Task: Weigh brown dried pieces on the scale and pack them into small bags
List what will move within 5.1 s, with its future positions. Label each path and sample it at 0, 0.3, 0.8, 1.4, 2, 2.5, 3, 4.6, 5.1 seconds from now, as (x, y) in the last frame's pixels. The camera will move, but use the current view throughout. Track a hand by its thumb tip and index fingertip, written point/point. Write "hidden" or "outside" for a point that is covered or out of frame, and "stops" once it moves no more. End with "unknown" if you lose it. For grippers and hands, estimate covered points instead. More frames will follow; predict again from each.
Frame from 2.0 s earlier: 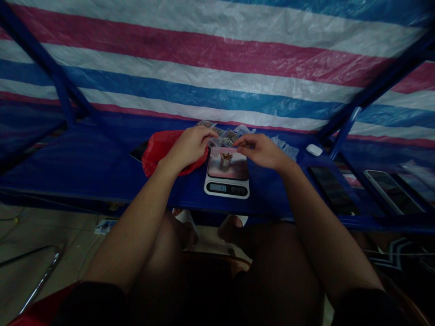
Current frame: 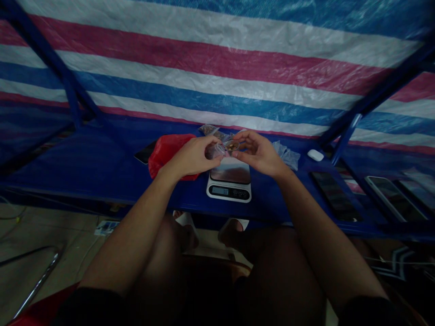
small clear zip bag: (217, 150) (216, 152) (216, 151) (218, 146) (218, 147) (218, 148) (217, 147) (208, 137) (210, 138)
small clear plastic cup: (232, 148) (233, 149) (232, 150) (230, 142) (237, 138) hidden hidden (227, 163) (227, 163)
black smartphone: (336, 197) (336, 197) (336, 197) (336, 197) (336, 197) (336, 197) (336, 197) hidden (284, 182)
portion of brown dried pieces: (230, 147) (230, 148) (224, 150) (214, 149) (217, 157) (217, 161) hidden (206, 144) (208, 143)
left hand: (220, 158)/(222, 147) (223, 159)/(223, 149) (224, 159)/(223, 149) (224, 156)/(224, 146) (220, 149)/(215, 140) (228, 150)/(213, 144) (231, 150)/(221, 141) (204, 126)/(200, 128) (206, 127)/(201, 128)
right hand: (230, 156)/(233, 142) (227, 157)/(229, 145) (227, 157)/(228, 144) (226, 150)/(223, 134) (230, 152)/(230, 137) (224, 148)/(225, 145) (225, 141)/(227, 146) unknown

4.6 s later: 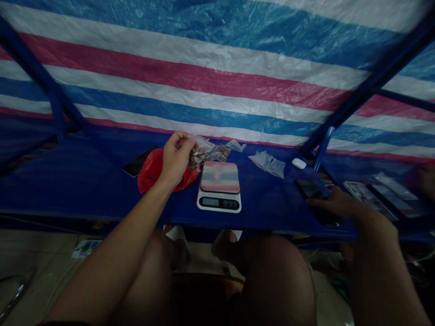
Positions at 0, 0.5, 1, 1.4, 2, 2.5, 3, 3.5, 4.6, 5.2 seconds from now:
small clear zip bag: (198, 150) (199, 151) (207, 152) (215, 149) (210, 153) (210, 152) (213, 143) (208, 152) (205, 149) (205, 149)
red plastic bag: (156, 171) (156, 171) (156, 171) (156, 171) (156, 171) (156, 171) (156, 171) (156, 171) (159, 159) (168, 162)
portion of brown dried pieces: (195, 158) (197, 157) (203, 158) (213, 154) (209, 155) (209, 155) (211, 147) (206, 154) (203, 149) (203, 149)
left hand: (193, 139)/(189, 141) (195, 141)/(191, 142) (208, 140)/(203, 144) (214, 140)/(208, 141) (212, 141)/(209, 146) (213, 138)/(210, 142) (211, 127)/(209, 131) (202, 141)/(202, 140) (147, 131)/(153, 133) (156, 133)/(163, 132)

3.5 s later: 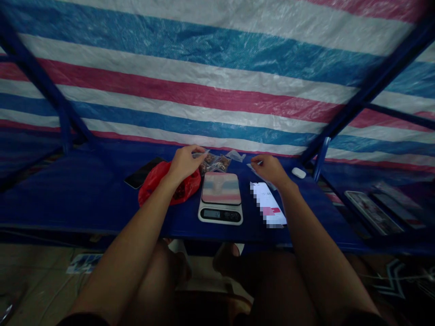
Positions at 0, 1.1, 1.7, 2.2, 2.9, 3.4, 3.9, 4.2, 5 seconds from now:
red plastic bag: (163, 184) (162, 173) (171, 175) (163, 186) (166, 176) (165, 170) (166, 170) (167, 169) (167, 172)
left hand: (204, 152)/(204, 151) (152, 145)/(156, 146) (160, 146)/(166, 145) (182, 156)/(191, 145) (176, 155)/(187, 151) (183, 177)/(190, 177) (183, 182)/(189, 183) (185, 181)/(188, 181) (185, 167)/(189, 166)
right hand: (252, 162)/(249, 161) (192, 185)/(187, 190) (182, 186)/(179, 184) unknown

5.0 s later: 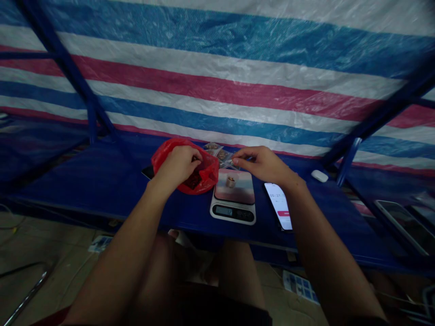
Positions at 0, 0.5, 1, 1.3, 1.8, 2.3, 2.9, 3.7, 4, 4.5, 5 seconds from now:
red plastic bag: (186, 167) (186, 167) (186, 167) (186, 167) (186, 167) (186, 167) (186, 167) (178, 172) (175, 174) (179, 177) (184, 178)
left hand: (199, 162)/(203, 162) (234, 172)/(240, 175) (234, 175)/(241, 177) (234, 170)/(241, 173) (227, 172)/(233, 174) (230, 168)/(232, 172) (199, 173)/(202, 176) (188, 188)/(194, 182) (182, 191)/(189, 184) (183, 183)/(189, 183) (191, 179)/(196, 179)
right hand: (232, 162)/(230, 164) (239, 156)/(235, 159) (241, 167)/(232, 167) (248, 176)/(238, 175) (240, 177)/(236, 178) (252, 168)/(246, 170) (265, 188)/(260, 191) (203, 174)/(199, 179) (198, 182)/(194, 182) (200, 179)/(194, 183) (220, 163)/(214, 161)

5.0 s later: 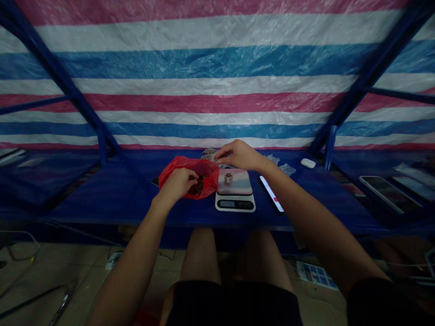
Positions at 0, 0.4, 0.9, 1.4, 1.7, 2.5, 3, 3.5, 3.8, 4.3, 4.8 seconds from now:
left hand: (196, 181)/(199, 181) (194, 180)/(200, 180) (214, 170)/(219, 170) (229, 172)/(235, 174) (230, 173)/(235, 174) (226, 163)/(232, 164) (212, 168)/(216, 169) (195, 187)/(201, 186) (193, 185)/(199, 187) (212, 170)/(218, 171) (226, 170)/(232, 172)
right hand: (217, 163)/(212, 162) (230, 174)/(224, 176) (230, 172)/(227, 174) (237, 168)/(233, 172) (237, 168)/(232, 172) (236, 174)/(232, 177) (236, 170)/(234, 173) (231, 163)/(231, 169) (246, 153)/(244, 154) (239, 155)/(238, 157) (234, 165)/(230, 168)

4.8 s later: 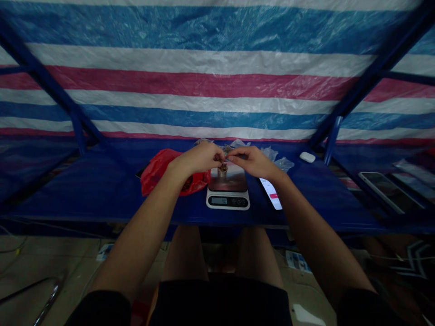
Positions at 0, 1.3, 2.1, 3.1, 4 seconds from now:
left hand: (219, 163)/(226, 166) (220, 164)/(226, 164) (221, 163)/(229, 163) (213, 156)/(217, 157) (220, 162)/(229, 148)
right hand: (228, 159)/(224, 161) (231, 162)/(226, 164) (229, 160)/(223, 162) (220, 163)/(216, 166) (224, 159)/(222, 162)

